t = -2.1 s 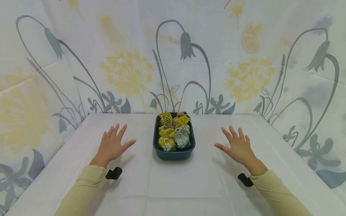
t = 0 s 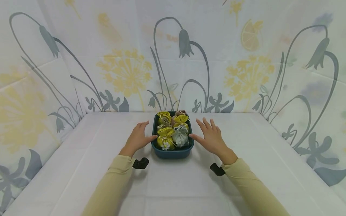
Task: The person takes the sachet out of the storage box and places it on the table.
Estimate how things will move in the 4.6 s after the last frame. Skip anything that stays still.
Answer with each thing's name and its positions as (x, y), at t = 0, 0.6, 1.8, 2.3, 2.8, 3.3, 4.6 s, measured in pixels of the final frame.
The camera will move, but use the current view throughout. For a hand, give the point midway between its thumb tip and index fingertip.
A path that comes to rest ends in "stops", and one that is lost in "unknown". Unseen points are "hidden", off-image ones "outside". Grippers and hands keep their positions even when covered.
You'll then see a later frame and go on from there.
pale gray-green sachet: (181, 136) (181, 136) (181, 136) (180, 138) (181, 137) (183, 133) (198, 133)
right hand: (195, 127) (189, 127) (183, 128) (181, 129) (181, 127) (184, 122) (203, 120)

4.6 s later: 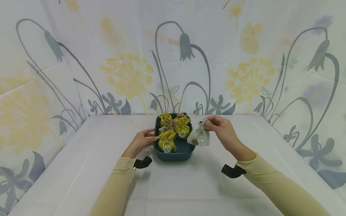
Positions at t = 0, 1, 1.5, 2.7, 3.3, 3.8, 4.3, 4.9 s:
pale gray-green sachet: (200, 135) (204, 125) (200, 123) (194, 129) stops
right hand: (205, 122) (210, 114) (207, 113) (210, 119) (205, 120) (197, 119) (190, 118) (182, 121)

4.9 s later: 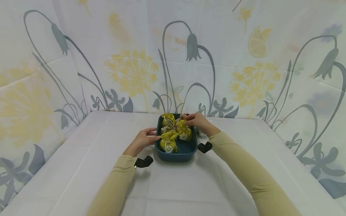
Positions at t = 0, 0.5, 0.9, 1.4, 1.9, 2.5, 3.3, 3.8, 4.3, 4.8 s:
yellow sachet with white flower: (184, 130) (183, 132) (184, 132) (187, 134) (195, 135) (211, 136) (225, 133) (220, 131) (221, 132) (225, 130)
right hand: (185, 121) (185, 125) (189, 122) (192, 122) (203, 122) (220, 124) (232, 121) (226, 120) (227, 121) (231, 124)

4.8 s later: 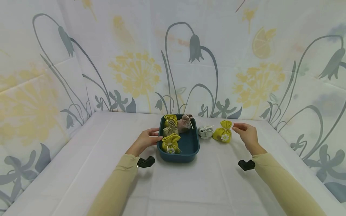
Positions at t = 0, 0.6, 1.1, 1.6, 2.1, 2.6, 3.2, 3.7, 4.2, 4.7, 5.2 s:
right hand: (234, 125) (231, 130) (224, 132) (217, 131) (211, 129) (206, 125) (198, 119) (193, 113) (190, 113) (190, 116) (187, 118)

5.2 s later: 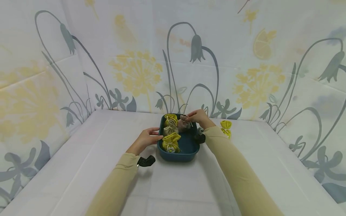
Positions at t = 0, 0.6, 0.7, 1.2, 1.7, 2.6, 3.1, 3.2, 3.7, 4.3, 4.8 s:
dusty pink sachet: (184, 124) (185, 125) (185, 125) (186, 126) (189, 129) (203, 134) (215, 135) (216, 135) (213, 139) stops
right hand: (188, 117) (189, 116) (189, 117) (192, 116) (195, 119) (211, 122) (223, 123) (224, 124) (220, 128) (215, 129) (220, 130)

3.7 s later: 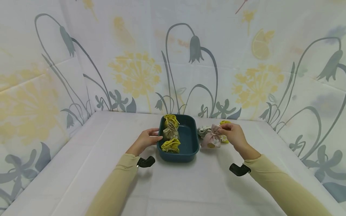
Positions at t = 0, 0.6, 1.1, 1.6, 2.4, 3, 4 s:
right hand: (220, 128) (215, 129) (219, 130) (217, 133) (209, 138) (198, 141) (181, 142)

